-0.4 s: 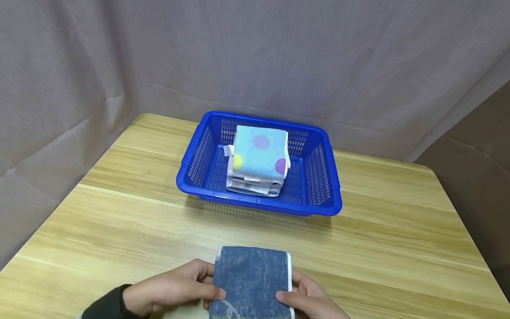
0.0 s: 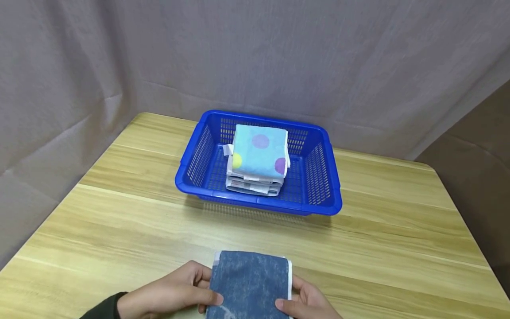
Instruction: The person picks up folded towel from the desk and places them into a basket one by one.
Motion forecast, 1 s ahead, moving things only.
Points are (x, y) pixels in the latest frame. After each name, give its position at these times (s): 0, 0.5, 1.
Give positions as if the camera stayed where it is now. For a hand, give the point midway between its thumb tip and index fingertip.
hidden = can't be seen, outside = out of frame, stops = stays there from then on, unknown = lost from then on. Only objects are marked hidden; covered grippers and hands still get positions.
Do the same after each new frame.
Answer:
folded dark blue towel: (250, 292) (260, 275) (273, 212)
left hand: (218, 292) (226, 269) (233, 213)
right hand: (280, 285) (298, 260) (308, 206)

